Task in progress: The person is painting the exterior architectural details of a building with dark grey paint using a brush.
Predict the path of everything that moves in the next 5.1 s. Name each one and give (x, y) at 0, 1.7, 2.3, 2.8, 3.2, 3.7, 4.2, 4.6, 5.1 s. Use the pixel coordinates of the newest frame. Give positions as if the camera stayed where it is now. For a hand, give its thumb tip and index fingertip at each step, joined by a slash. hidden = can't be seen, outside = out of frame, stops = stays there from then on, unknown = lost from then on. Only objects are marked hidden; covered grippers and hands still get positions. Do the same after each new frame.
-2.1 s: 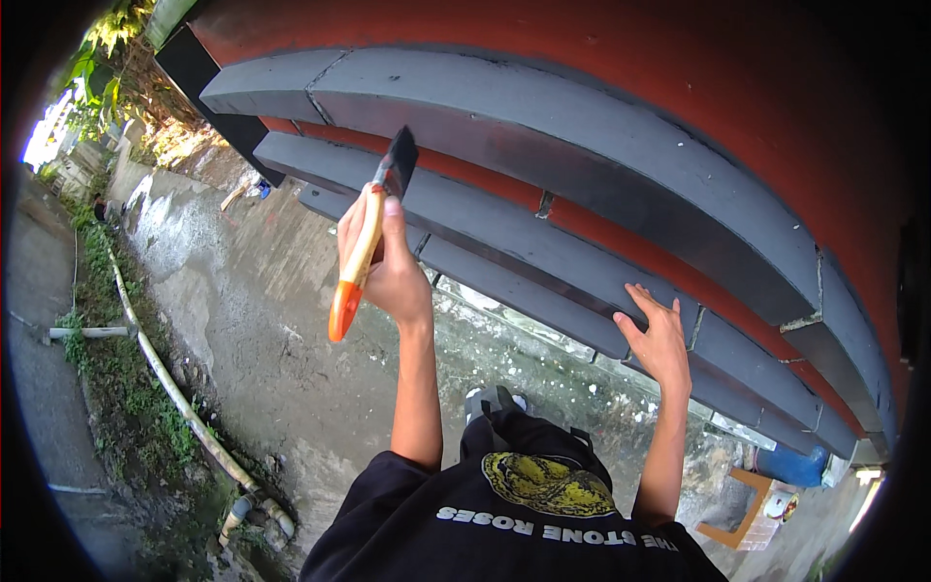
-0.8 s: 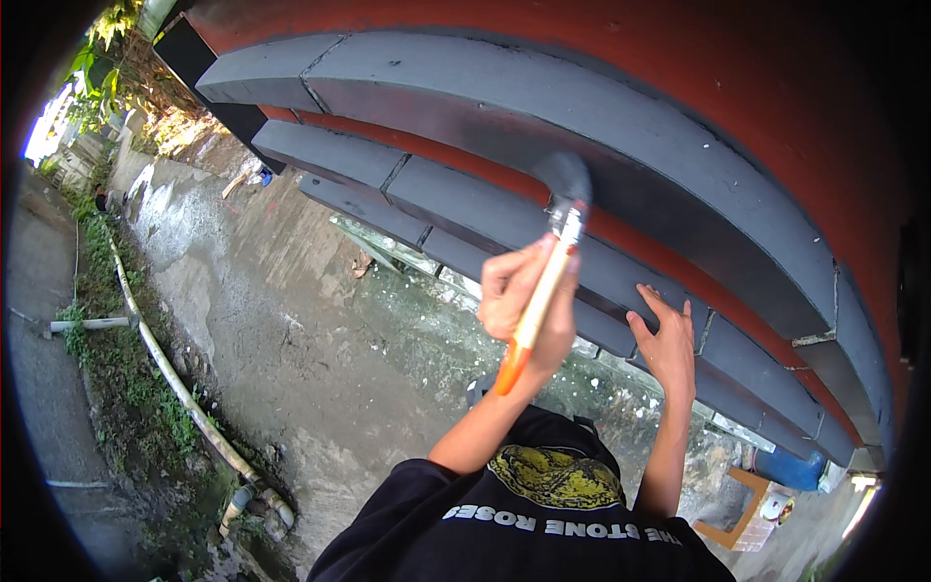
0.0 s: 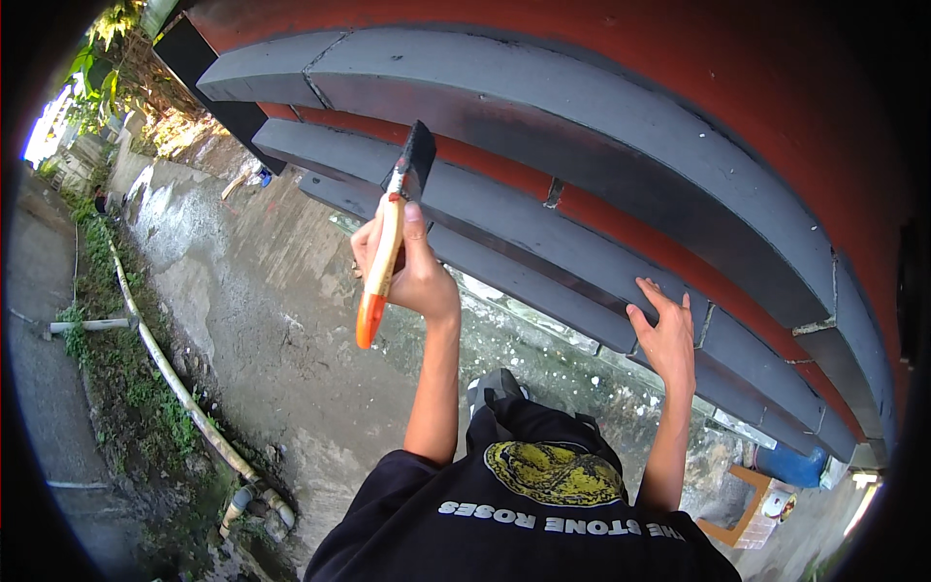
paintbrush with orange-tipped wooden handle: (390, 233) (378, 176) (422, 198) (478, 214) (371, 178) (544, 241) (510, 241) (604, 331) (633, 378)
left hand: (430, 205)/(413, 201) (414, 164)/(405, 161) (449, 193)/(437, 176) (508, 190)/(477, 176) (393, 156)/(382, 158) (581, 242)/(555, 208) (538, 234)/(502, 209) (624, 319)/(614, 293) (635, 381)/(654, 347)
right hand: (635, 310)/(642, 282) (637, 307)/(641, 281) (638, 305)/(642, 280) (640, 309)/(644, 284) (641, 308)/(645, 283) (642, 309)/(646, 283) (642, 310)/(646, 284) (649, 318)/(654, 295) (627, 365)/(658, 345)

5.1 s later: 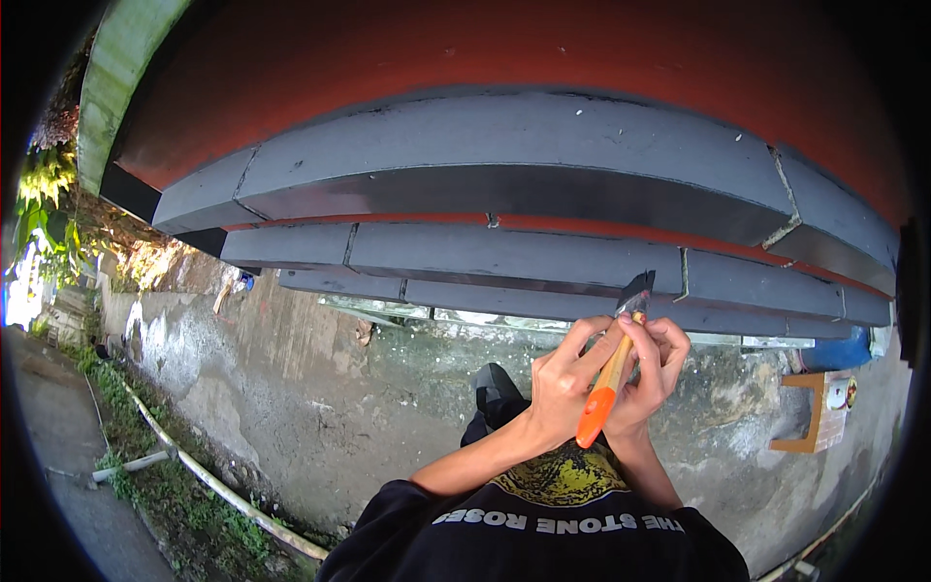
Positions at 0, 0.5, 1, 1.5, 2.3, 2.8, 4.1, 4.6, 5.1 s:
paintbrush with orange-tipped wooden handle: (617, 358) (688, 361) (307, 296) (401, 278) (297, 294) (470, 302) (277, 279) (463, 313) (446, 314)
left hand: (622, 358)/(625, 322) (477, 359)/(474, 316) (372, 289)/(365, 257) (402, 290)/(398, 253) (402, 291)/(396, 256) (409, 293)/(403, 253) (402, 278)/(393, 248) unknown
right hand: (608, 347)/(627, 320) (684, 336)/(721, 333) (309, 281)/(300, 261) (401, 254)/(401, 233) (299, 281)/(288, 268) (464, 281)/(489, 275) (272, 269)/(270, 249) (452, 279)/(492, 275) (433, 290)/(481, 289)

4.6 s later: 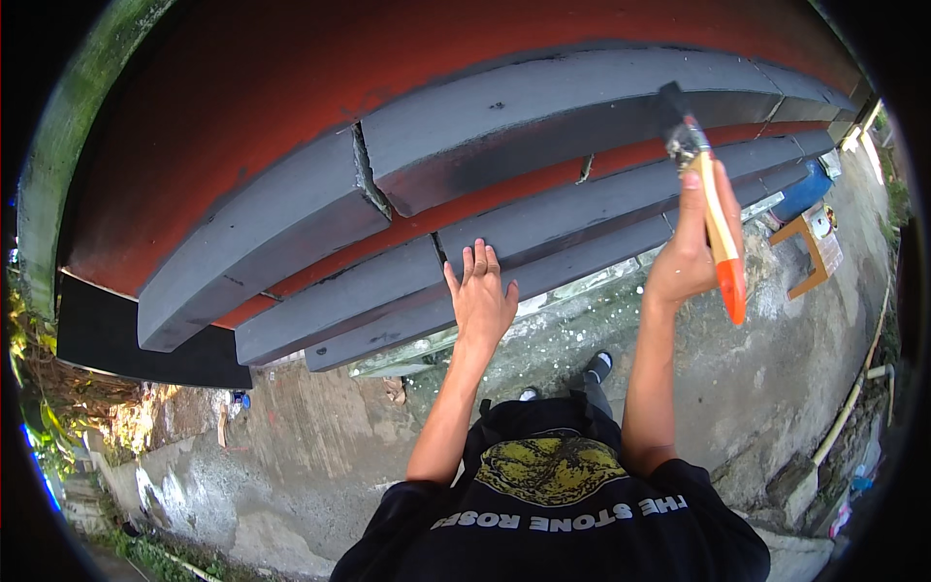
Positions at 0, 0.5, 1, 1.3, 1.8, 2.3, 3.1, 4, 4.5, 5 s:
paintbrush with orange-tipped wooden handle: (708, 201) (695, 209) (482, 270) (652, 203) (487, 252) (656, 209) (530, 267) (441, 286) (514, 304) (510, 303)
right hand: (695, 176)/(716, 164) (687, 191)/(712, 177) (453, 283)/(487, 245) (642, 186)/(663, 182) (469, 263)/(498, 234) (639, 192)/(669, 174) (516, 262)/(525, 239) (425, 273)/(422, 258) (491, 290)/(500, 269) (489, 295)/(486, 285)

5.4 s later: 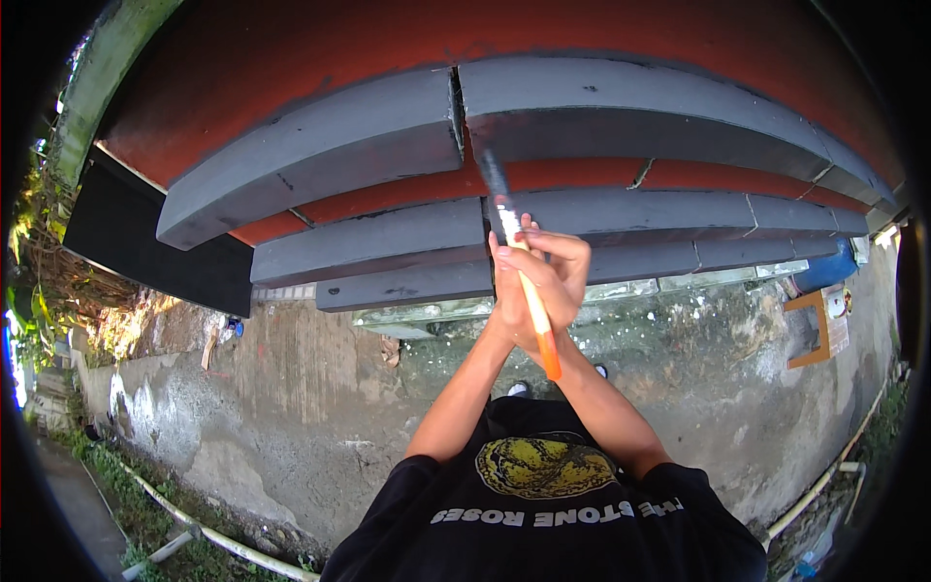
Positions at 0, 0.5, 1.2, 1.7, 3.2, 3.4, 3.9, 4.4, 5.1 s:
paintbrush with orange-tipped wooden handle: (521, 262) (548, 263) (566, 224) (517, 216) (532, 221) (606, 219) (555, 226) (670, 224) (680, 222)
left hand: (529, 254)/(520, 228) (537, 264)/(523, 223) (551, 261)/(532, 226) (558, 259)/(545, 224) (540, 248)/(528, 211) (547, 269)/(532, 225) (555, 261)/(545, 222) (544, 271)/(528, 224) (544, 272)/(529, 226)
right hand: (506, 252)/(508, 245) (520, 255)/(528, 243) (537, 211)/(536, 188) (495, 213)/(497, 196) (514, 214)/(518, 201) (578, 212)/(584, 202) (536, 231)/(536, 217) (656, 206)/(660, 196) (660, 211)/(667, 199)

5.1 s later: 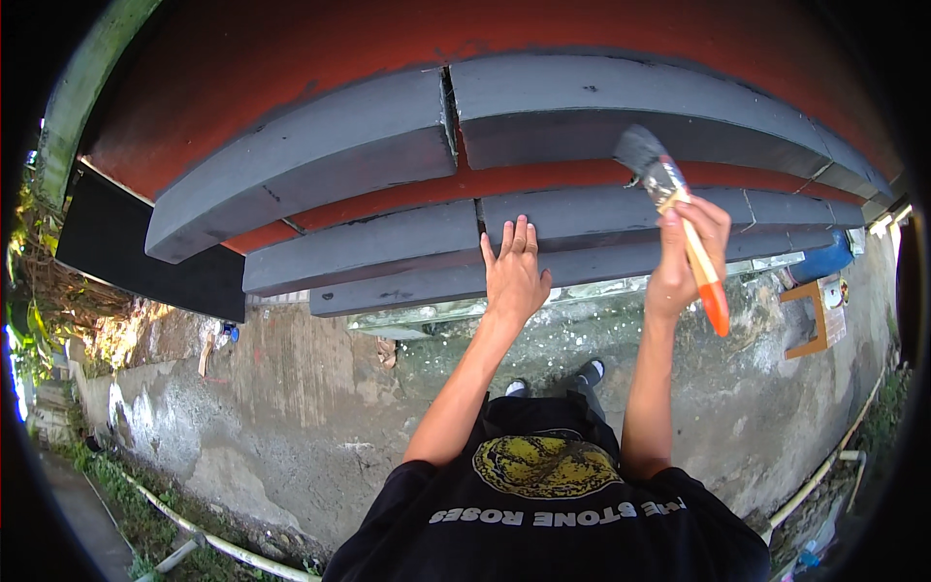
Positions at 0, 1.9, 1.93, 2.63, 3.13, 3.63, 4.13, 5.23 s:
paintbrush with orange-tipped wooden handle: (681, 226) (775, 223) (786, 235) (714, 209) (740, 213) (810, 210) (837, 225) (710, 251)
right hand: (660, 215)/(667, 202) (748, 208)/(755, 200) (762, 215)/(769, 207) (714, 208)/(721, 197) (740, 206)/(748, 200) (808, 206)/(811, 199) (833, 217)/(835, 213) (699, 242)/(711, 235)

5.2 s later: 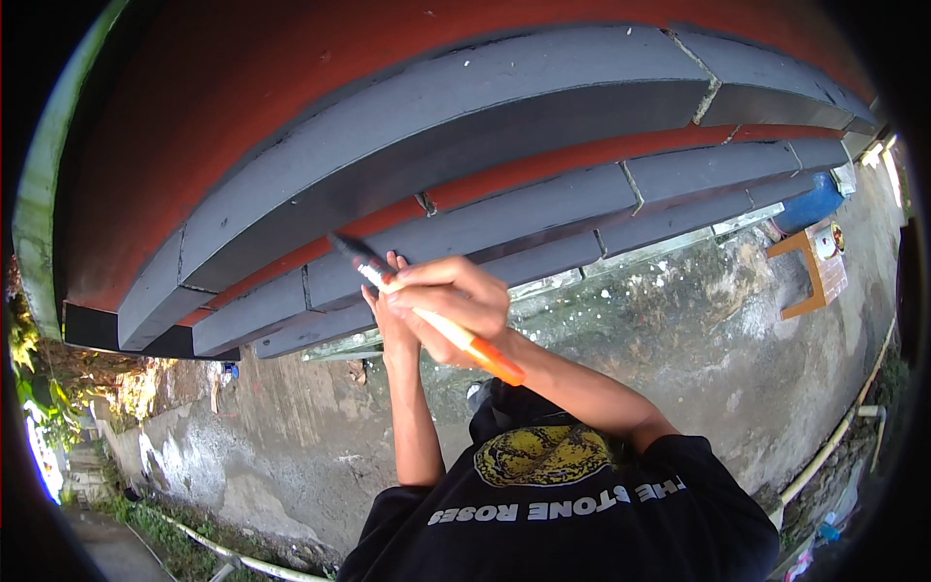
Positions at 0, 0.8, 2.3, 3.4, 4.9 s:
paintbrush with orange-tipped wooden handle: (426, 310) (434, 300) (358, 328) (393, 338) (236, 352)
left hand: (421, 285)/(399, 256) (428, 293)/(408, 262) (419, 295)/(412, 262) (402, 330)/(376, 305) (244, 326)/(237, 339)
right hand: (415, 301)/(414, 294) (418, 284)/(415, 282) (364, 322)/(354, 326) (377, 332)/(370, 331) (506, 225)/(506, 201)

